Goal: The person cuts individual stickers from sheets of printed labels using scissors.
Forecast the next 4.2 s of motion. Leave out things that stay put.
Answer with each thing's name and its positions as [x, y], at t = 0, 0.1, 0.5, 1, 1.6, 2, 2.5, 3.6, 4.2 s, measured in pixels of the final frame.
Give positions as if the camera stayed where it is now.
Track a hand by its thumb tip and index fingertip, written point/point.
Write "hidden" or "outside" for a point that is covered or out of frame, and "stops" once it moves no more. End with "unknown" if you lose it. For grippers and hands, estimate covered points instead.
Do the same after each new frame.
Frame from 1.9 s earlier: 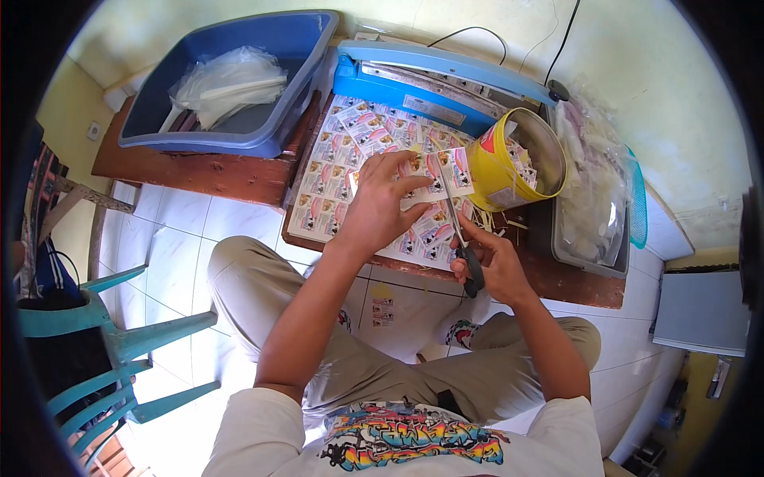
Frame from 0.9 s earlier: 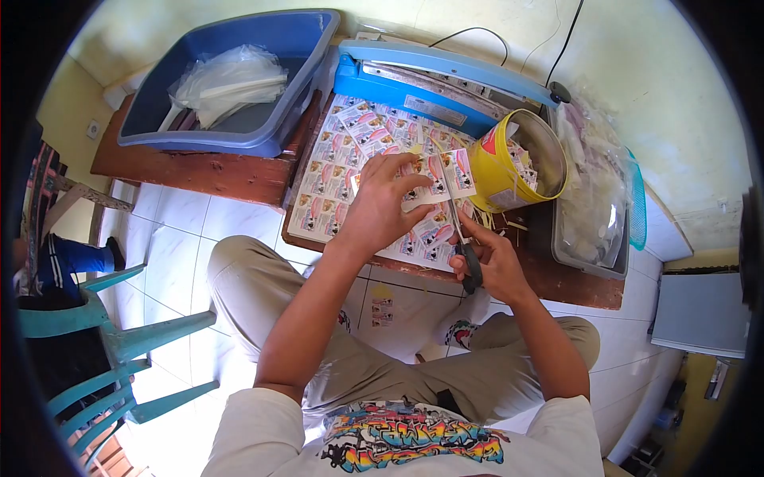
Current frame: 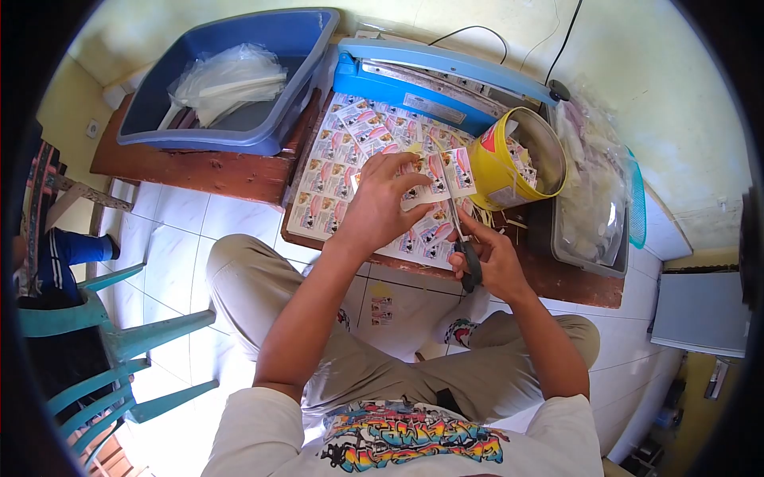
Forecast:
black-handled scissors: [461, 236] [460, 236] [460, 236] [460, 237] [459, 236] [457, 229] [431, 211] [427, 232] [424, 229]
strip of printed labels: [421, 182] [421, 182] [420, 183] [420, 183] [417, 185] [412, 184] [391, 191] [351, 197] [351, 197]
small cut label piece: [460, 172] [459, 172] [460, 172] [460, 172] [457, 172] hidden hidden [442, 191] [450, 185]
left hand: [425, 207]/[427, 183] [424, 206]/[426, 183] [425, 207]/[426, 183] [425, 208]/[425, 183] [425, 208]/[422, 183] [415, 207]/[415, 179] [392, 204]/[392, 175] [436, 189]/[439, 175] [438, 189]/[446, 175]
right hand: [447, 260]/[456, 208] [447, 261]/[455, 209] [446, 263]/[454, 209] [445, 263]/[455, 209] [445, 263]/[453, 209] [441, 251]/[452, 201] [436, 248]/[432, 202] [432, 244]/[442, 215] [449, 230]/[452, 204]

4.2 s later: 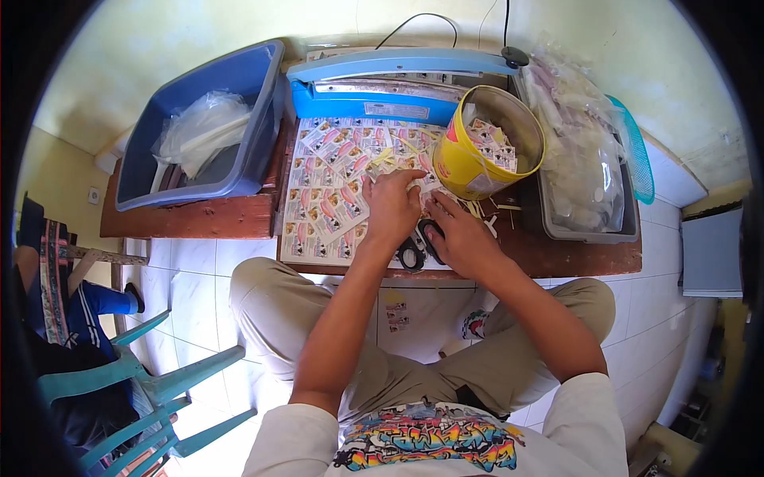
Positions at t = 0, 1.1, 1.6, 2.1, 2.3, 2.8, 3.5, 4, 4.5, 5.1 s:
black-handled scissors: [417, 235] [417, 235] [417, 235] [417, 235] [417, 235] [417, 235] [417, 235] [403, 237] [419, 219] [421, 237]
small cut label piece: [426, 185] [406, 195] [388, 182] [383, 187] [383, 190] [384, 210] [399, 199] [394, 190] [372, 182] [383, 182]
left hand: [414, 191]/[419, 176] [387, 215]/[398, 195] [374, 205]/[386, 190] [377, 204]/[379, 186] [382, 214]/[379, 188] [383, 231]/[380, 210] [394, 219]/[390, 199] [388, 211]/[385, 191] [365, 206]/[366, 183] [377, 207]/[381, 186]
right hand: [432, 231]/[431, 203] [409, 212]/[412, 191] [401, 195]/[399, 181] [392, 187]/[396, 174] [392, 191]/[392, 175] [395, 211]/[392, 187] [425, 229]/[428, 196] [413, 255]/[404, 215] [427, 253]/[422, 204] [407, 276]/[413, 211]

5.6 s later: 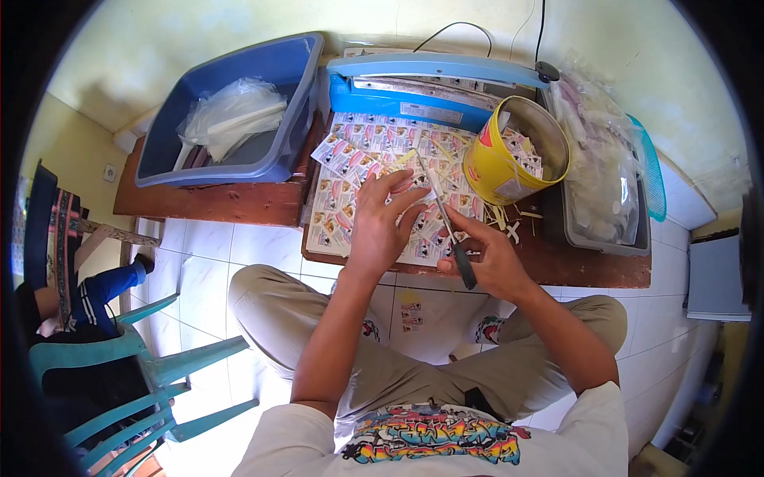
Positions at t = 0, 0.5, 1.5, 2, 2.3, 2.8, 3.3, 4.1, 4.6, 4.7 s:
black-handled scissors: [451, 234] [451, 237] [451, 237] [453, 237] [453, 233] [461, 216] [463, 234] [468, 241] stops
small cut label piece: [423, 182] [421, 183] [421, 183] [423, 182] [421, 181] [425, 184] [443, 202] [456, 227] [463, 203] [460, 203]
left hand: [418, 209]/[424, 188] [416, 208]/[424, 190] [417, 208]/[426, 189] [419, 206]/[427, 189] [418, 204]/[424, 186] [420, 208]/[427, 188] [436, 220]/[443, 201] [441, 244]/[451, 235] [456, 219]/[453, 200] [451, 217]/[450, 201]
right hand: [437, 269]/[445, 206] [435, 269]/[445, 207] [436, 267]/[446, 208] [436, 263]/[447, 207] [439, 260]/[446, 207] [470, 252]/[461, 207] [472, 245]/[460, 208] [469, 228]/[466, 220] [471, 218]/[468, 210] [467, 219]/[465, 211]

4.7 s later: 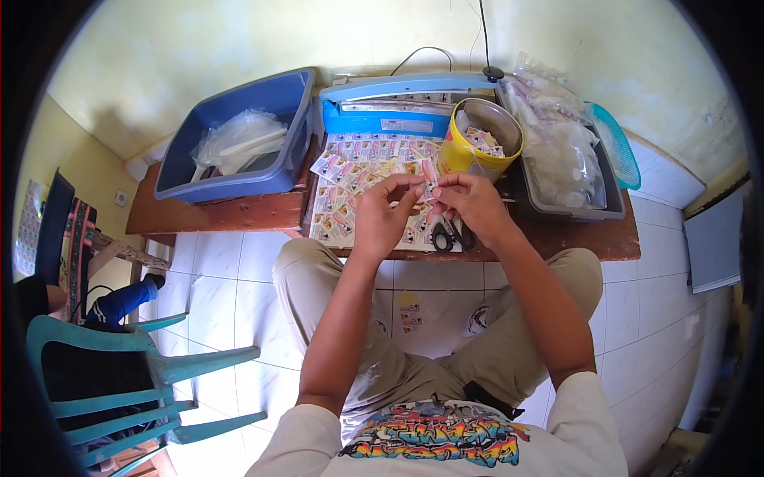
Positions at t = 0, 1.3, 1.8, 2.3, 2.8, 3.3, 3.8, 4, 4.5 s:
black-handled scissors: [445, 222] [437, 203] [456, 200] [428, 220] [429, 224] stops
small cut label piece: [427, 180] [403, 199] [417, 188] [401, 185] [404, 185] stops
left hand: [420, 189]/[419, 179] [404, 209]/[403, 204] [420, 199]/[417, 190] [406, 195]/[401, 188] [410, 193]/[405, 186] [411, 194]/[406, 186] stops
right hand: [435, 192]/[434, 189] [443, 237]/[442, 201] [460, 238]/[460, 193] [421, 251]/[426, 204] stops

